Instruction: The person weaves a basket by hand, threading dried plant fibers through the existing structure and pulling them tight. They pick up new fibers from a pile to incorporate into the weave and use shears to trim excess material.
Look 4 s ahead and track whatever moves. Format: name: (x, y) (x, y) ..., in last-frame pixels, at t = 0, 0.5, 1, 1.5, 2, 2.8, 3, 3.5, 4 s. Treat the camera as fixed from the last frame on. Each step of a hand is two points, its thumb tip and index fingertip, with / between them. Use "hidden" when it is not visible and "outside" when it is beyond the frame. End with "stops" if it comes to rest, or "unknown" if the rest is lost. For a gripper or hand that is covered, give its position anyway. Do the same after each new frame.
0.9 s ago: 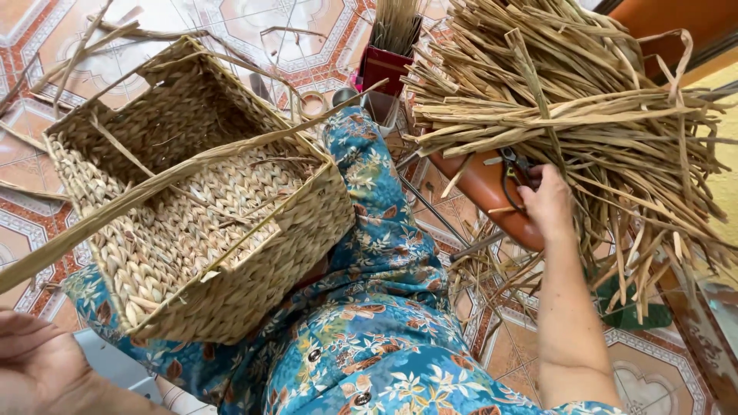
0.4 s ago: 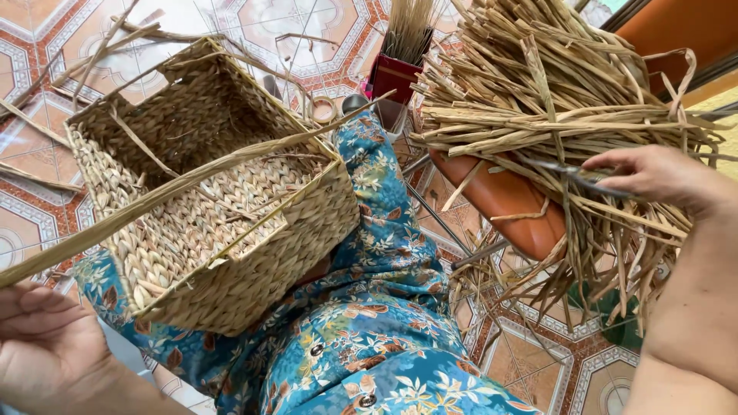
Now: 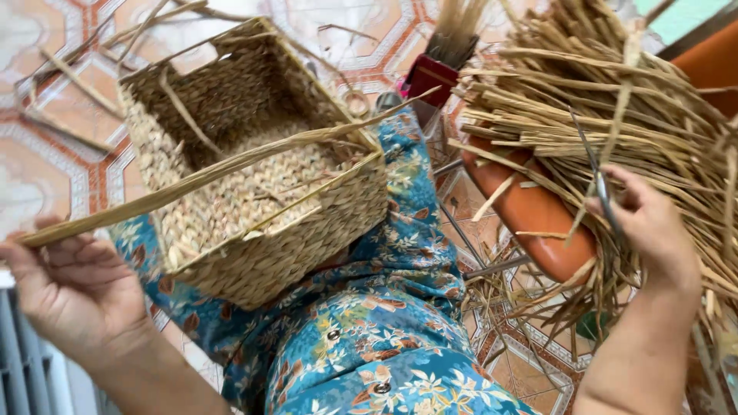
metal shears: (600, 179) (417, 239) (400, 209) (446, 203) (562, 176) (548, 188) stops
long dried fiber strand: (219, 171) (226, 231) (219, 256) (208, 246) (265, 249) (313, 234) (311, 233) (310, 234) (319, 225)
left hand: (14, 256)/(37, 250) outside/(10, 335) outside outside/(8, 355) (165, 295)/(168, 270) (315, 250)/(300, 240) (315, 246)/(303, 239) (315, 243)/(307, 241) (314, 238)/(302, 232)
right hand: (592, 205)/(599, 173) (440, 268)/(403, 242) (415, 231)/(385, 209) (440, 235)/(430, 208) (559, 200)/(578, 174) (325, 234)/(318, 223) (326, 231)/(325, 218) (323, 229)/(315, 221) (338, 221)/(332, 210)

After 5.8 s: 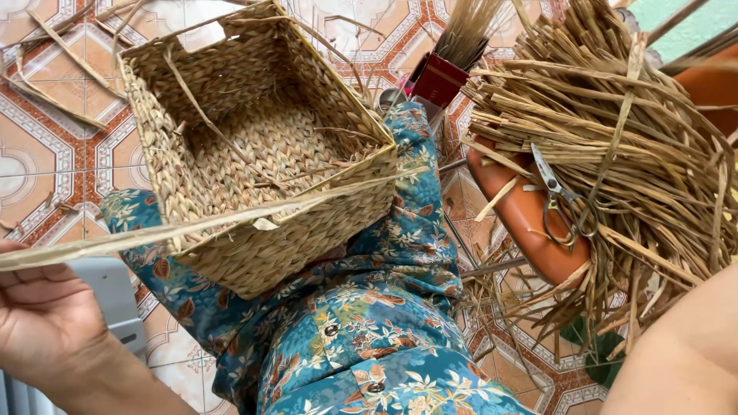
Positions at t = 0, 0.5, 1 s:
long dried fiber strand: (208, 222) (241, 255) (291, 218)
left hand: outside/(4, 274) (58, 281)/(55, 283) (189, 248)/(178, 242)

